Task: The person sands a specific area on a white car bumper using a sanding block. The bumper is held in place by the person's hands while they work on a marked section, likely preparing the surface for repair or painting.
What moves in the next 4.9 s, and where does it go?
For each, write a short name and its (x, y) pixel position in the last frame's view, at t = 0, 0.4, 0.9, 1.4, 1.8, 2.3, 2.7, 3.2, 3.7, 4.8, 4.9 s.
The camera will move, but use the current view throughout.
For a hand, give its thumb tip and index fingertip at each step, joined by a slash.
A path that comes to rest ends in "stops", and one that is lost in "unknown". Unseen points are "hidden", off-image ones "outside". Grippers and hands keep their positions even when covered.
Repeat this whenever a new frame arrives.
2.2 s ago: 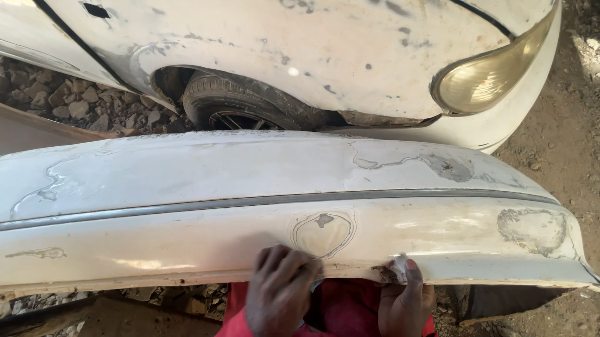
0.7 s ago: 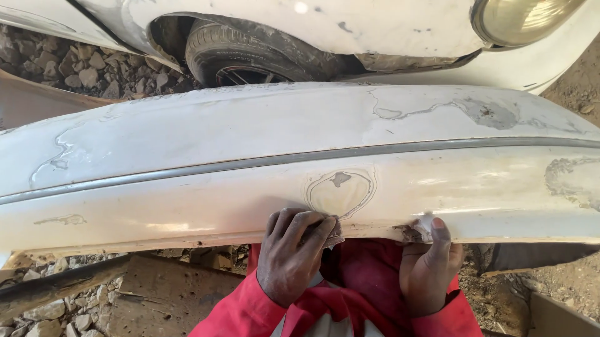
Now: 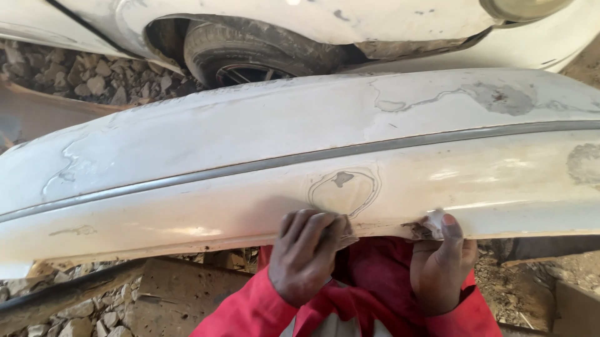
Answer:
folded piece of sandpaper: (345, 233) (349, 234) (335, 232) (346, 233) (355, 236) (339, 235) (333, 231) (336, 230) (344, 230) (357, 214) (360, 214)
left hand: (339, 224)/(338, 221) (342, 223)/(341, 224) (334, 220)/(330, 222) (343, 219)/(339, 223) (351, 225)/(348, 227) (335, 221)/(332, 225) (332, 218)/(328, 224) (334, 219)/(333, 222) (340, 223)/(345, 221) (358, 210)/(360, 208) (355, 211)/(360, 207)

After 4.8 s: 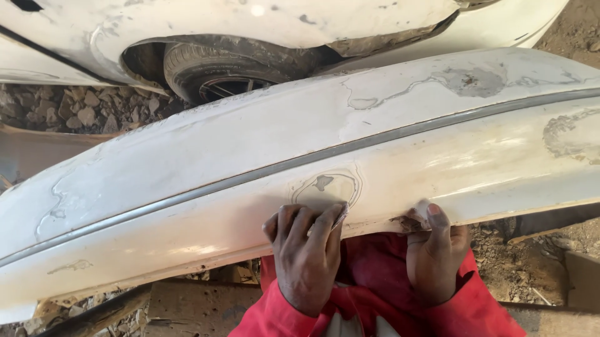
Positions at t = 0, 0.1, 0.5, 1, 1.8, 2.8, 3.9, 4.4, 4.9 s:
folded piece of sandpaper: (339, 214) (342, 214) (340, 209) (303, 231) (326, 223) (340, 219) (331, 223) (343, 213) (342, 213)
left hand: (340, 210)/(342, 209) (338, 212)/(341, 208) (345, 209)/(342, 205) (321, 218)/(329, 234) (319, 224)/(329, 220) (337, 217)/(342, 215) (335, 218)/(336, 218) (340, 211)/(343, 209) (338, 213)/(342, 209)

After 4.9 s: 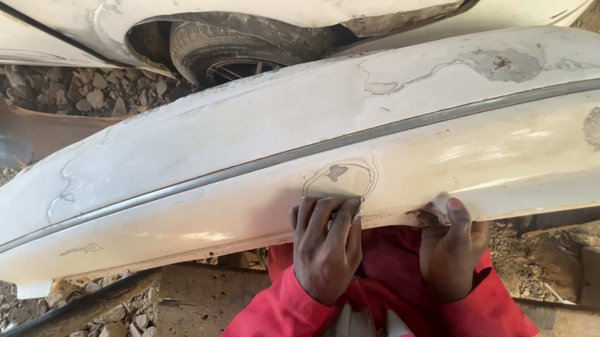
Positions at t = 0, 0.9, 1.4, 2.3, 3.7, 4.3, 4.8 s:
folded piece of sandpaper: (356, 208) (353, 212) (351, 215) (347, 221) (352, 215) (352, 214) (341, 224)
left hand: (353, 208)/(357, 204) (352, 211)/(355, 207) (350, 213)/(353, 208) (348, 217)/(350, 213) (348, 211)/(352, 208) (346, 213)/(351, 208) (339, 219)/(342, 218)

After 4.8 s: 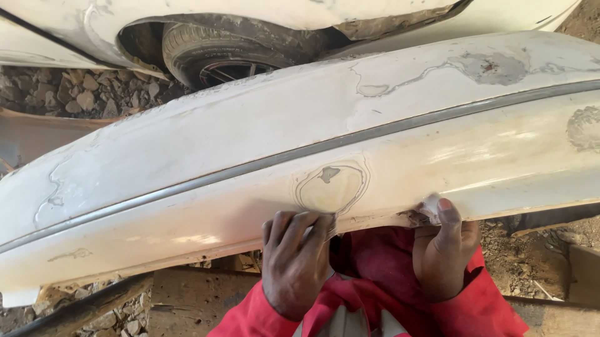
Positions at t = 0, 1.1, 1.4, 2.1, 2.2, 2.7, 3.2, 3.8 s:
folded piece of sandpaper: (331, 224) (332, 224) (335, 221) (341, 212) (347, 207) (348, 206) (343, 210) (350, 198)
left hand: (329, 219)/(332, 218) (322, 220)/(327, 220) (325, 217)/(331, 218) (340, 209)/(342, 206) (344, 204)/(347, 200) (348, 203)/(350, 200) (344, 206)/(348, 203) (350, 193)/(353, 193)
right hand: (445, 202)/(448, 193) (444, 204)/(447, 198) (444, 203)/(445, 196) (444, 202)/(444, 198) (442, 202)/(438, 200) (444, 204)/(441, 201) (443, 204)/(438, 200) (443, 204)/(443, 194)

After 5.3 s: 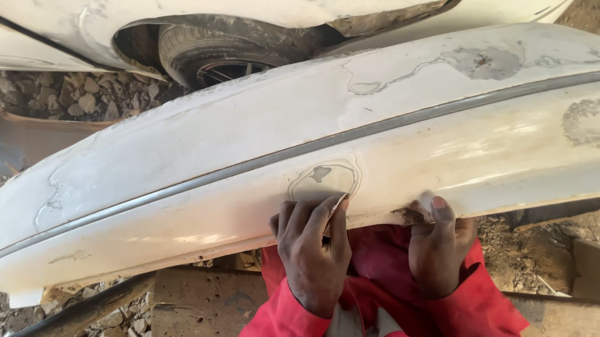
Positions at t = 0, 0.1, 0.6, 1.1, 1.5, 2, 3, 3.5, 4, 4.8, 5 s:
folded piece of sandpaper: (337, 204) (343, 194) (349, 186) (348, 186) (350, 185) (347, 190) (336, 206) (335, 206) (341, 199) (332, 214) (345, 199)
left hand: (343, 198)/(346, 197) (346, 190)/(349, 189) (351, 184)/(354, 184) (350, 185)/(352, 184) (349, 184)/(354, 183) (351, 186)/(352, 186) (342, 201)/(344, 200) (341, 198)/(344, 200) (344, 196)/(348, 195) (338, 207)/(339, 207) (345, 199)/(348, 196)
right hand: (439, 201)/(444, 187) (439, 201)/(438, 191) (441, 202)/(439, 195) (439, 201)/(433, 207) (439, 201)/(432, 198) (440, 200)/(436, 195) (440, 201)/(445, 183) (440, 199)/(440, 192) stops

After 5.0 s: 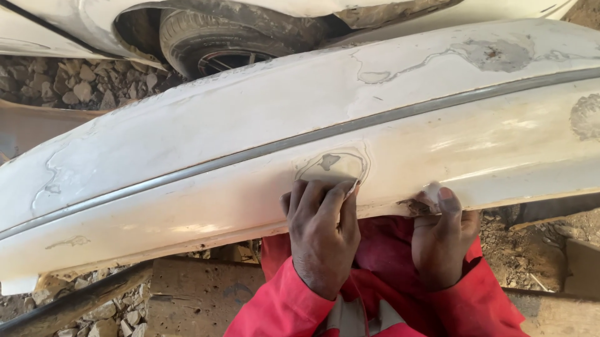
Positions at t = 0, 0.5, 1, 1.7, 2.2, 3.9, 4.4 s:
folded piece of sandpaper: (352, 188) (348, 194) (339, 201) (346, 198) (337, 199) (327, 204) (326, 196)
left hand: (352, 188)/(354, 185) (350, 191)/(349, 190) (342, 199)/(341, 197) (344, 198)/(345, 198) (338, 200)/(337, 201) (331, 213)/(335, 207) (321, 206)/(327, 200)

